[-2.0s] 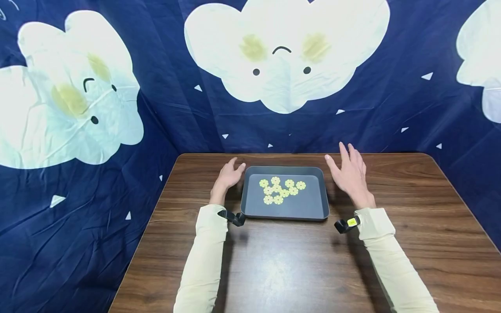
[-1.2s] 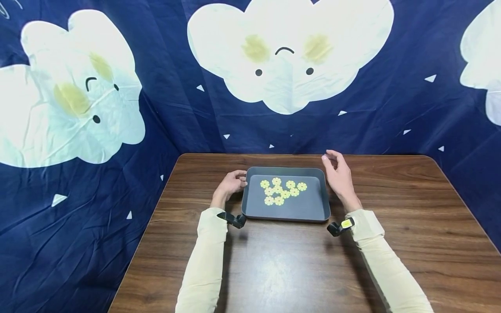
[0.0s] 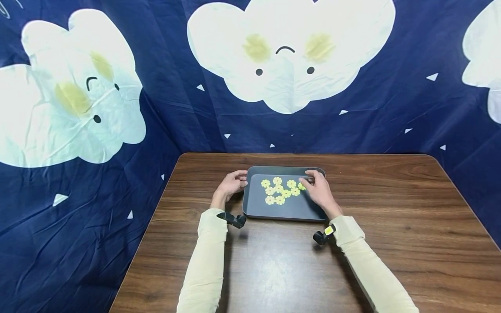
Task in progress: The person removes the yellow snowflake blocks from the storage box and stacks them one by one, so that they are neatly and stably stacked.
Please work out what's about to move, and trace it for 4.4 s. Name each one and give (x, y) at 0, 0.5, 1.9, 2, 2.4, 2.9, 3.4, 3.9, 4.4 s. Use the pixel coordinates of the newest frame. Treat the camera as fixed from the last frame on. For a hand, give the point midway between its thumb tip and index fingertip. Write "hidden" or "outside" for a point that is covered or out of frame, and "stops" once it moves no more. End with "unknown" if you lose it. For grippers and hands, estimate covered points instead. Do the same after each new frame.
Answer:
yellow snowflake block: (302, 186) (303, 185) (304, 183) (305, 182) (316, 177) (332, 177) (337, 186) (340, 188) (340, 188)
right hand: (297, 176) (297, 182) (301, 178) (302, 177) (313, 173) (331, 173) (336, 182) (340, 184) (337, 177)

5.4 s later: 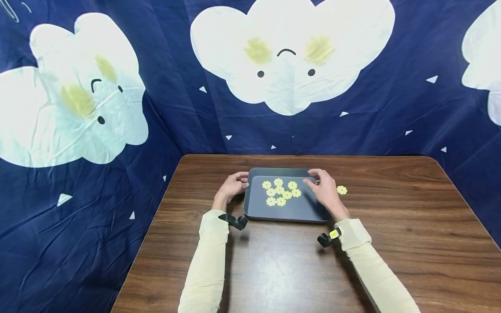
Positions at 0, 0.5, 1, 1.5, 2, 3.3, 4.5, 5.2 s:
yellow snowflake block: (296, 193) (296, 193) (296, 192) (296, 192) (296, 192) (316, 176) (342, 187) (342, 189)
right hand: (300, 177) (293, 186) (291, 191) (291, 193) (292, 192) (315, 175) (343, 186) (344, 188)

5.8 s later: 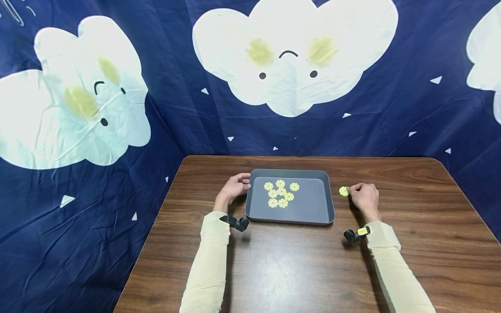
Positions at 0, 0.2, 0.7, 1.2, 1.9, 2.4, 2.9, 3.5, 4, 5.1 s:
right hand: (346, 189) (346, 190) (346, 186) (340, 175) (318, 173) (303, 176) (295, 180) (290, 185) (290, 187) (294, 182)

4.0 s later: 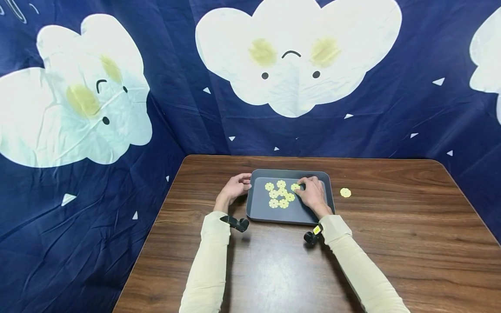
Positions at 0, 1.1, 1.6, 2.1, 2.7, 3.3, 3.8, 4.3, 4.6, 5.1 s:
yellow snowflake block: (295, 187) (297, 184) (304, 179) (318, 176) (334, 179) (344, 185) (345, 188) stops
right hand: (291, 187) (295, 183) (302, 178) (316, 176) (334, 178) (344, 184) (346, 188) stops

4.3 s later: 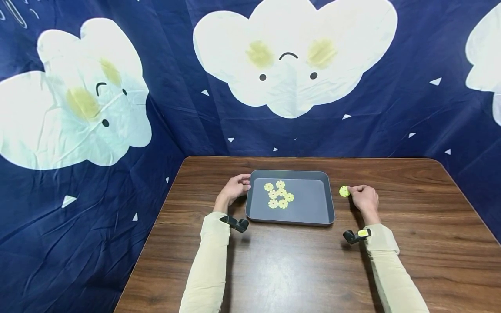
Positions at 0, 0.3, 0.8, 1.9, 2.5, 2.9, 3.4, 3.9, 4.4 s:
right hand: (346, 190) (347, 190) (347, 190) (346, 184) (334, 175) (320, 174) (301, 181) (292, 188) (286, 192)

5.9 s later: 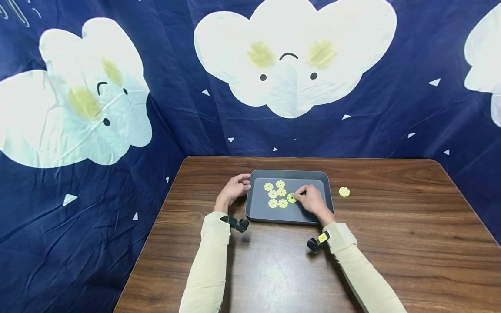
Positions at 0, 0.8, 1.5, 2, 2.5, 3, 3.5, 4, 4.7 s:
yellow snowflake block: (292, 197) (297, 190) (310, 185) (325, 183) (334, 183) (341, 185) (345, 189) stops
right hand: (288, 197) (293, 189) (309, 183) (324, 181) (334, 181) (342, 184) (345, 188) stops

